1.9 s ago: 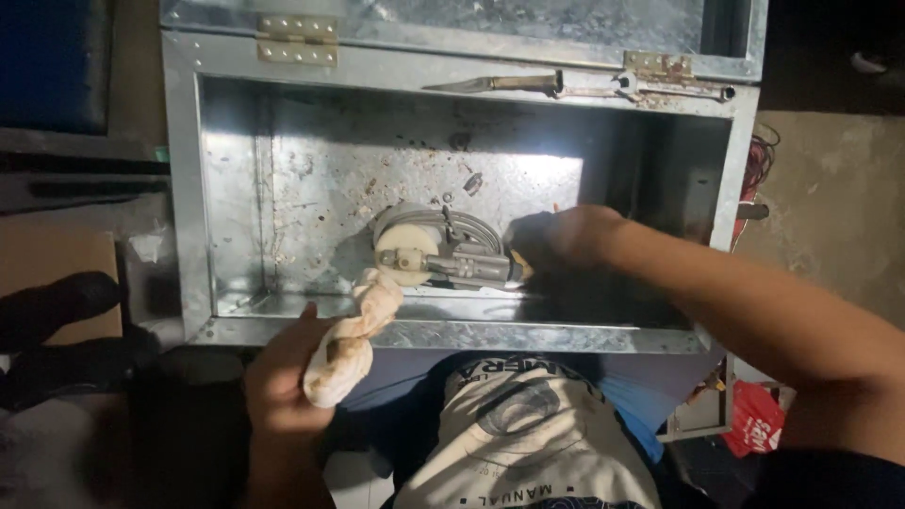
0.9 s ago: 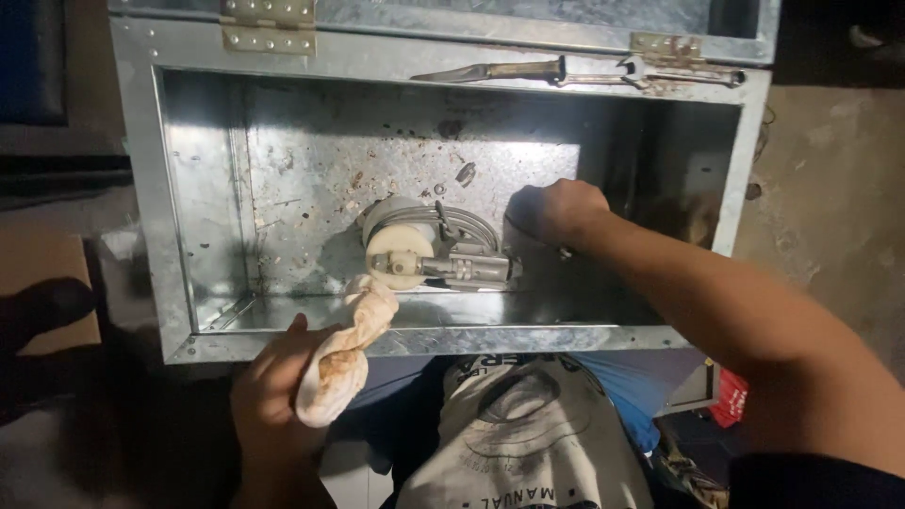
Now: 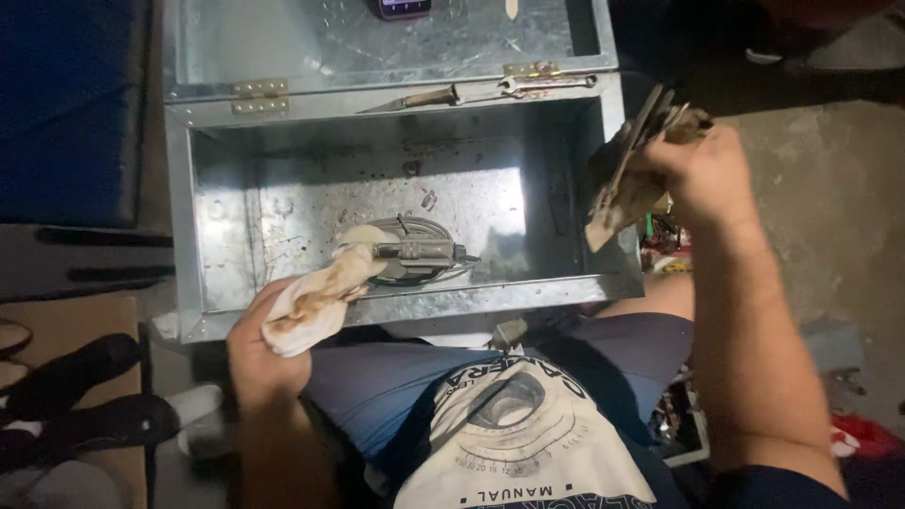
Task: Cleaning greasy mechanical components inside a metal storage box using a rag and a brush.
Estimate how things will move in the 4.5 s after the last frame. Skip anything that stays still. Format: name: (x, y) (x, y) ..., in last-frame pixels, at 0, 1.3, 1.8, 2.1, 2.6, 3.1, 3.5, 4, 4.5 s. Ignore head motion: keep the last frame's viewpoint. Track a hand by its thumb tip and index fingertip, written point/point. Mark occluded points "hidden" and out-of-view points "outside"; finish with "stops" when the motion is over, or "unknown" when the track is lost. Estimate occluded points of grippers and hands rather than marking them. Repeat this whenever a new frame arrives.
grease-stained white rag: (320, 301) (468, 242) (481, 255) (477, 257) (463, 253) (439, 251) (423, 268) (404, 272) (379, 289)
crumpled brown sandpaper: (643, 173) (533, 250) (556, 252) (594, 241) (517, 299) (616, 273) (664, 233) (676, 168) (597, 86)
two-pronged curved metal tool: (656, 120) (493, 219) (489, 222) (485, 222) (440, 217) (408, 203) (403, 230) (382, 234) (356, 257)
slim metal tool with yellow-black handle: (632, 146) (536, 239) (521, 272) (515, 275) (477, 233) (610, 216) (664, 217) (672, 154) (563, 106)
left hand: (302, 311)/(306, 283) (487, 256)/(492, 235) (498, 268)/(496, 243) (488, 272)/(486, 242) (483, 260)/(465, 233) (442, 264)/(420, 235) (421, 282)/(411, 246) (405, 284)/(393, 251) (385, 303)/(370, 271)
right hand: (639, 155)/(631, 151) (539, 247)/(536, 225) (563, 258)/(556, 233) (613, 237)/(600, 213) (522, 311)/(518, 287) (626, 281)/(630, 256) (656, 246)/(672, 221) (681, 184)/(693, 150) (606, 106)/(604, 72)

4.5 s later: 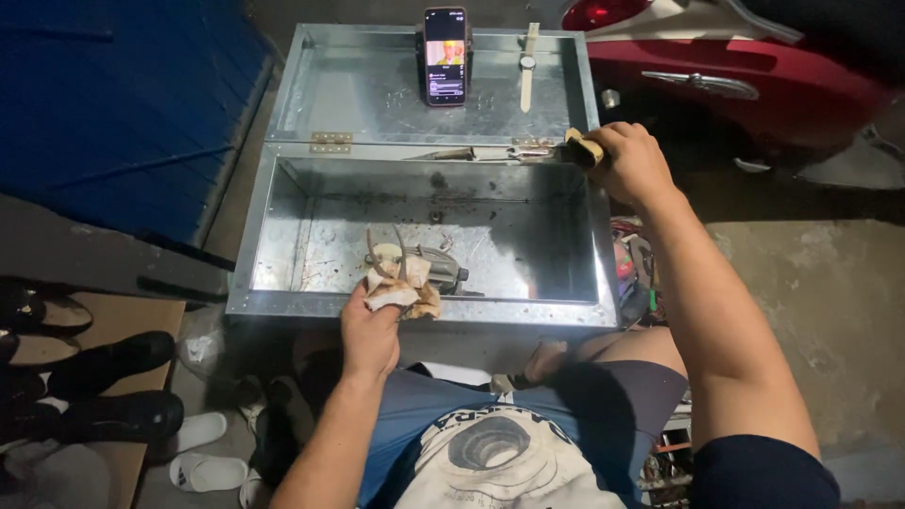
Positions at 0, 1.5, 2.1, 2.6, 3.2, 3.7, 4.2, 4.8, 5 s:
grease-stained white rag: (400, 287) (438, 280) (473, 287) (446, 272) (439, 268) (441, 280) (419, 249) (436, 264) (435, 263)
crumpled brown sandpaper: (583, 148) (659, 170) (514, 256) (512, 257) (572, 237) (498, 289) (527, 260) (515, 270) (501, 278)
two-pronged curved metal tool: (386, 257) (444, 251) (469, 265) (474, 256) (480, 245) (485, 239) (489, 233) (474, 259) (476, 243)
slim metal tool with yellow-black handle: (552, 154) (584, 157) stops
left hand: (403, 300)/(395, 270) (440, 290)/(438, 267) (477, 296)/(481, 277) (447, 270)/(445, 251) (432, 266)/(427, 244) (434, 269)/(433, 249) (405, 255)/(414, 235) (428, 265)/(444, 239) (448, 274)/(443, 243)
right hand: (591, 164)/(588, 138) (659, 170)/(656, 165) (523, 239)/(521, 227) (527, 245)/(515, 235) (581, 230)/(576, 217) (487, 291)/(485, 281) (516, 263)/(515, 249) (503, 279)/(509, 247) (509, 293)/(508, 249)

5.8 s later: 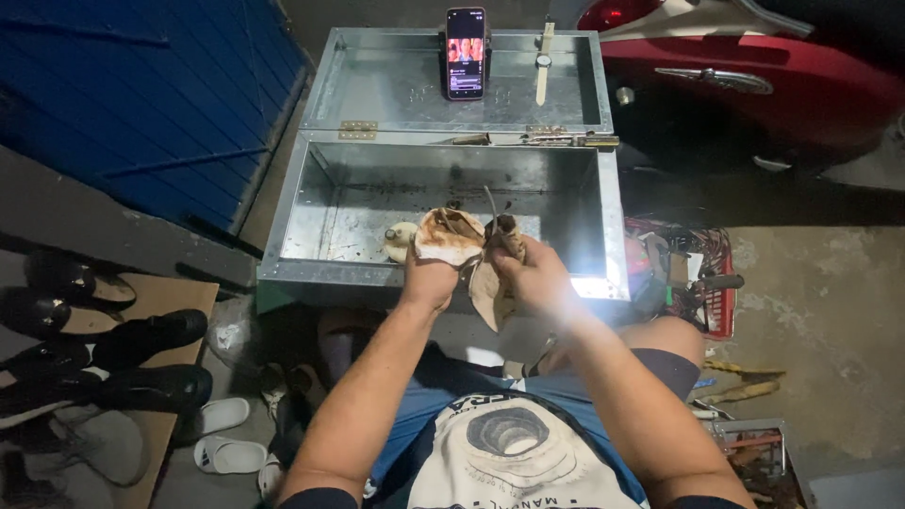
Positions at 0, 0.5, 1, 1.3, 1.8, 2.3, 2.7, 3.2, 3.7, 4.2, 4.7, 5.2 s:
grease-stained white rag: (448, 236) (440, 217) (345, 173) (407, 218) (429, 239) (430, 248) (466, 233) (456, 215) (390, 202) (463, 230) (459, 235) (476, 239)
crumpled brown sandpaper: (496, 269) (484, 255) (536, 300) (532, 296) (502, 284) (494, 281) (474, 264) (468, 255) (541, 292) (534, 274) (526, 273) (517, 272)
two-pronged curved metal tool: (488, 216) (477, 201) (517, 247) (509, 243) (492, 230) (472, 236) (452, 226) (455, 215) (523, 236) (515, 222) (512, 220) (500, 233)
left hand: (466, 239)/(464, 218) (456, 211)/(452, 197) (359, 171)/(365, 174) (404, 242)/(395, 203) (406, 220)/(429, 219) (421, 231)/(440, 224) (469, 242)/(473, 231) (457, 210)/(457, 212) (339, 186)/(373, 164) (427, 224)/(454, 213) (434, 217)/(457, 204) (470, 245)/(481, 237)
right hand: (497, 256)/(493, 251) (496, 253)/(489, 228) (544, 295)/(536, 278) (536, 287)/(529, 272) (521, 286)/(505, 250) (515, 288)/(501, 244) (495, 282)/(485, 242) (476, 282)/(481, 238) (551, 285)/(542, 256) (532, 264)/(529, 253) (526, 263)/(523, 251) (519, 265)/(516, 249)

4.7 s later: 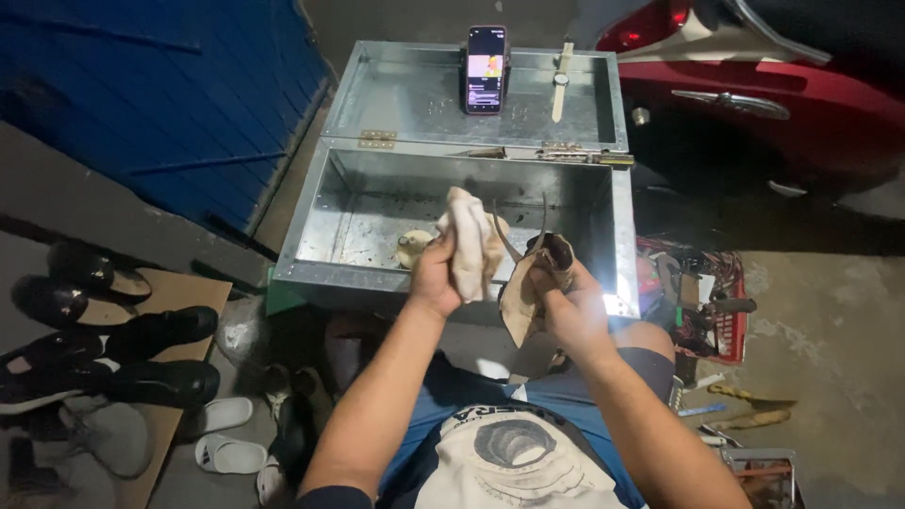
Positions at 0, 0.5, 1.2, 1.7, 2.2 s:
grease-stained white rag: (471, 243) (487, 247) (418, 201) (490, 236) (419, 204)
crumpled brown sandpaper: (534, 283) (526, 281) (522, 308) (507, 295) (500, 321)
two-pronged curved metal tool: (523, 230) (511, 242) (495, 258) hidden hidden
left hand: (447, 224)/(470, 212) (481, 253)/(492, 246) (428, 194)/(435, 191) (501, 250)/(491, 262) (426, 170)/(425, 176)
right hand: (535, 273)/(533, 262) (529, 275)/(526, 259) (533, 303)/(518, 279) (519, 301)/(513, 265) (519, 336)/(510, 295)

